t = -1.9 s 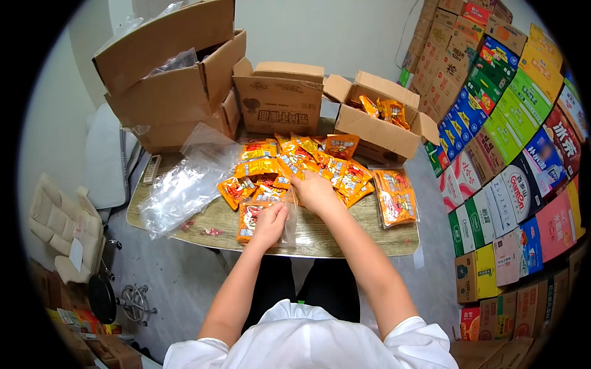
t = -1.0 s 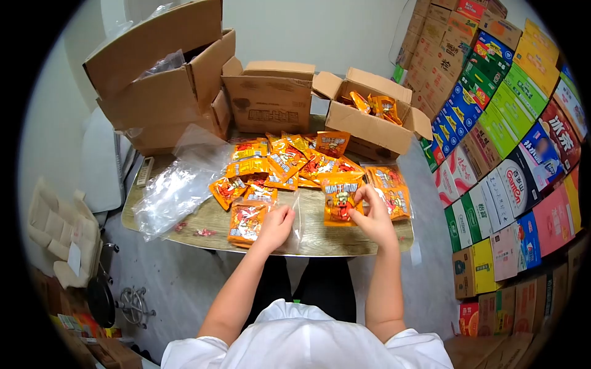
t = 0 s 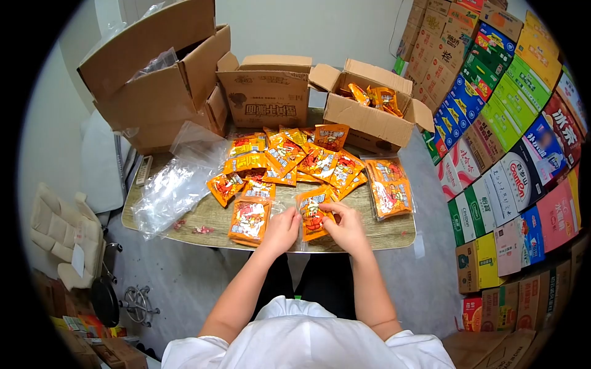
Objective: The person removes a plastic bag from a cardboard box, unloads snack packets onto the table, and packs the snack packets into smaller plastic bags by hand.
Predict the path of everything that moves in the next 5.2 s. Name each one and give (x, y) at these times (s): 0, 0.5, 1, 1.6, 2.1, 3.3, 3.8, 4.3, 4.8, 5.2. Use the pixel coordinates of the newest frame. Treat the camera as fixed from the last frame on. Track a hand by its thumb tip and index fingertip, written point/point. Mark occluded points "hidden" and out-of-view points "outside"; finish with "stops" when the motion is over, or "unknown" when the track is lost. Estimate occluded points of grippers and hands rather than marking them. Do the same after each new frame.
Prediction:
orange snack packet: (316, 213) (294, 221) (291, 218) (288, 216) (288, 216) hidden hidden hidden hidden hidden
orange snack packet: (319, 162) (319, 162) (319, 162) (317, 165) (335, 188) (309, 209) (297, 216) (291, 220) stops
left hand: (300, 215)/(294, 219) (299, 210)/(296, 217) (301, 209)/(300, 218) (294, 204)/(295, 214) (295, 205)/(295, 215) (300, 206)/(295, 214) (298, 204)/(294, 210) (296, 203)/(295, 211) (300, 216)/(298, 196) (309, 232)/(308, 203)
right hand: (324, 219)/(322, 206) (305, 231)/(300, 223) (315, 201)/(314, 198) (323, 161)/(334, 149) (346, 183)/(341, 170) (309, 220)/(312, 197) (308, 221)/(301, 205) (298, 222)/(297, 212) (302, 225)/(291, 221) (319, 214)/(316, 209)

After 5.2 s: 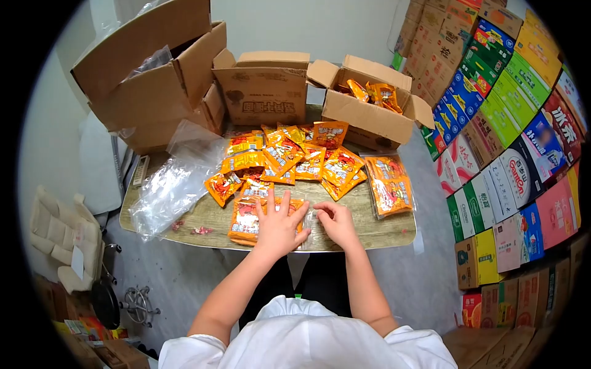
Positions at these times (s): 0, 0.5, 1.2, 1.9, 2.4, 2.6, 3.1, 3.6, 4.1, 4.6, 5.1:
clear zip bag of snack packets: (267, 221) (268, 222) (274, 224) (305, 213) (306, 219) (304, 221) (299, 220) (305, 226) (319, 229) (326, 218) (330, 216)
left hand: (309, 231)/(307, 202) (310, 260)/(311, 230) (300, 241)/(304, 223) (270, 190)/(277, 181) (270, 196)/(278, 187) (267, 196)/(277, 187) (258, 194)/(269, 187) (299, 201)/(296, 176) (318, 199)/(315, 197) (305, 194)/(303, 192) (289, 192)/(286, 192)
right hand: (319, 212)/(315, 207) (316, 197)/(309, 189) (320, 193)/(311, 192) (334, 178)/(333, 169) (338, 176)/(332, 174) (339, 177)/(333, 178) (330, 182)/(331, 181) (321, 191)/(319, 190) (328, 195)/(330, 197) (349, 186)/(348, 190) (371, 182)/(369, 188)

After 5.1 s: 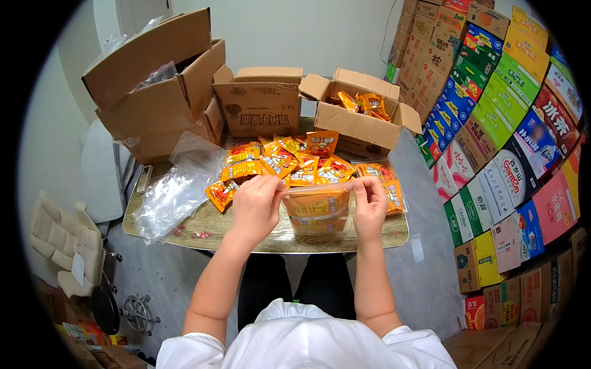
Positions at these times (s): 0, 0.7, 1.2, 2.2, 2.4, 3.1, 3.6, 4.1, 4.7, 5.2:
clear zip bag of snack packets: (317, 209) (313, 207) (306, 191) (360, 187) (387, 175) (378, 185) (380, 180) stops
orange snack packet: (221, 194) (221, 194) (221, 194) (221, 194) (221, 194) (221, 194) (222, 191) (223, 192) (289, 215) (326, 224)
left hand: (281, 192)/(278, 191) (303, 218)/(298, 192) (306, 203)/(299, 182) (337, 218)/(328, 202) (318, 214)/(313, 201) (281, 210)/(279, 203) (221, 192)/(215, 185) (229, 204)/(219, 191) (278, 219)/(279, 209) (206, 194)/(197, 184)
right hand: (355, 181)/(354, 187) (355, 176)/(351, 183) (297, 228)/(314, 184) (366, 199)/(379, 178) (400, 175)/(400, 165) (362, 186)/(375, 163) (316, 197)/(322, 184) (292, 212)/(296, 199) (294, 218)/(287, 196) (337, 231)/(330, 211)

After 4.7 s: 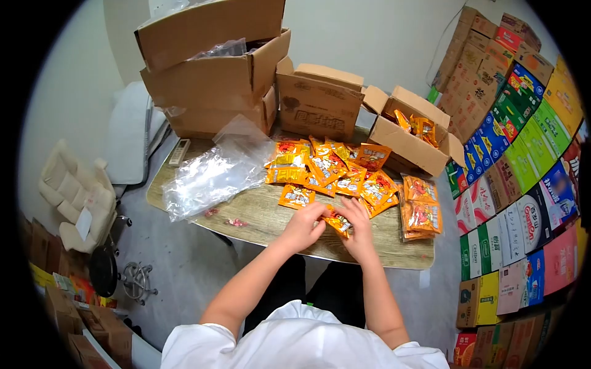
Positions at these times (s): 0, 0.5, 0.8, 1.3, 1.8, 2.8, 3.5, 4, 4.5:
orange snack packet: (338, 222) (367, 237) (372, 234) stops
empty clear plastic bag: hidden (213, 180) (212, 179) (305, 207) (328, 223) (316, 215) (314, 221) (317, 217) (324, 203)
left hand: (324, 223)/(327, 214) (247, 182)/(240, 171) (239, 170)/(236, 168) (314, 220)/(321, 216) (313, 247)/(302, 217) (273, 218)/(272, 214) (289, 232)/(282, 190) (279, 207)/(278, 203) (290, 210)/(290, 210)
right hand: (339, 226)/(339, 203) (374, 245)/(373, 225) (374, 241)/(374, 229) (357, 225)/(363, 205) (358, 226)/(355, 221) (349, 232)/(350, 220) (347, 238)/(347, 222) (352, 225)/(351, 212) (343, 230)/(353, 213)

